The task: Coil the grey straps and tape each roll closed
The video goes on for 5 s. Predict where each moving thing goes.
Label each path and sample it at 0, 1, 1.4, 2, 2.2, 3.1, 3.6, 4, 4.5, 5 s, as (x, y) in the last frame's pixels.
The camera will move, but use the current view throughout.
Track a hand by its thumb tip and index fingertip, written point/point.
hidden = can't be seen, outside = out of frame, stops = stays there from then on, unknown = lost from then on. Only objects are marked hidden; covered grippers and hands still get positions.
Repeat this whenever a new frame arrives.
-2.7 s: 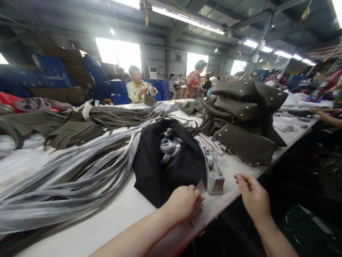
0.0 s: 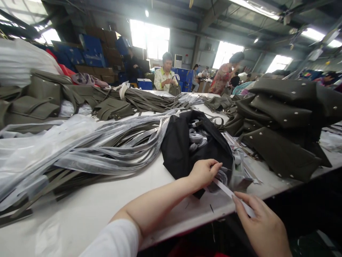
coiled grey strap: (216, 181) (232, 210) (234, 201) (232, 194) (233, 197) (239, 198) (226, 169) (214, 155) (224, 190) (225, 203)
white paper strip: (231, 194) (246, 199) (245, 200) (240, 197) (240, 199) (248, 197) (236, 165) (226, 152) (234, 173) (240, 184)
beige paper strip: hidden hidden hidden hidden hidden (238, 222) (236, 210) (200, 214) (198, 225) (198, 225)
left hand: (222, 164)/(221, 168) (248, 206)/(246, 198) (246, 194)/(244, 190) (243, 188)/(242, 184) (245, 193)/(243, 188) (251, 213)/(245, 193) (231, 173)/(227, 163) (221, 158)/(217, 150) (243, 190)/(234, 178) (245, 199)/(238, 190)
right hand: (236, 200)/(235, 197) (251, 203)/(251, 197) (260, 206)/(252, 204) (253, 209)/(245, 203) (247, 208)/(239, 209) (257, 180)/(250, 174) (232, 203)/(237, 228) (205, 214)/(213, 228) (238, 180)/(228, 181) (241, 186)/(239, 196)

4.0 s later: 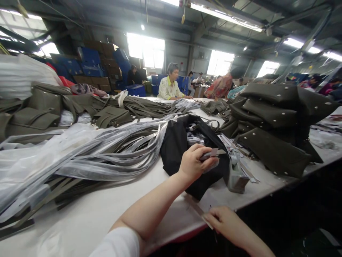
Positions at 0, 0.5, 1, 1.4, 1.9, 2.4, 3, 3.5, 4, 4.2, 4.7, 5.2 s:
coiled grey strap: (210, 155) (221, 188) (222, 199) (224, 210) (227, 213) (233, 213) (228, 212) (226, 209) (226, 216) (225, 215) (228, 223) (226, 220)
white paper strip: (220, 152) (229, 171) (235, 180) (243, 195) (238, 197) (240, 198) (237, 203) (238, 195) (237, 200) (234, 205) (238, 216) (233, 208)
left hand: (216, 158)/(212, 151) (237, 184)/(228, 175) (239, 193)/(233, 187) (246, 207)/(235, 198) (247, 206)/(236, 189) (247, 210)/(241, 207) (234, 200)/(238, 206) (242, 206)/(237, 205) (240, 211)/(239, 211) (236, 205)/(237, 211) (233, 212)/(236, 222) (238, 217)/(239, 216)
right hand: (206, 214)/(214, 228) (234, 178)/(225, 180) (236, 183)/(236, 193) (243, 186)/(237, 183) (239, 194)/(240, 204) (240, 194)/(239, 193) (238, 193)/(242, 205) (241, 192)/(241, 202) (237, 199)/(238, 208) (237, 197)/(238, 206) (235, 201)/(234, 204) (239, 204)/(238, 210)

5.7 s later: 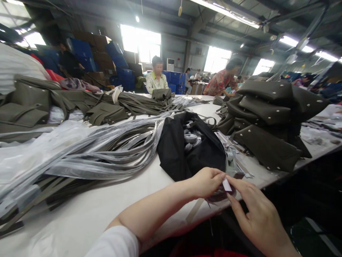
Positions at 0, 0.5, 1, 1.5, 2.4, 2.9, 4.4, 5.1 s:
coiled grey strap: (219, 192) (219, 185) (219, 182) (218, 183) (222, 185) (222, 184) (225, 198) (227, 199)
white paper strip: (227, 186) (222, 178) (221, 177) (224, 180) (226, 182) (225, 182) (234, 185) (228, 186)
piece of clear tape: hidden hidden (237, 171) (233, 185) (228, 184) (226, 183) hidden hidden
left hand: (227, 176)/(232, 185) (225, 168)/(229, 171) (222, 167)/(226, 171) (224, 170)/(227, 173) (225, 171)/(228, 171) (225, 172)/(228, 170) (232, 177)/(237, 174) (229, 175)/(230, 184)
right hand: (232, 196)/(227, 179) (252, 166)/(251, 164) (242, 173)/(241, 176) (241, 188)/(241, 195) (232, 187)/(233, 199) (225, 184)/(230, 200) (226, 188)/(225, 199) (225, 189)/(226, 177)

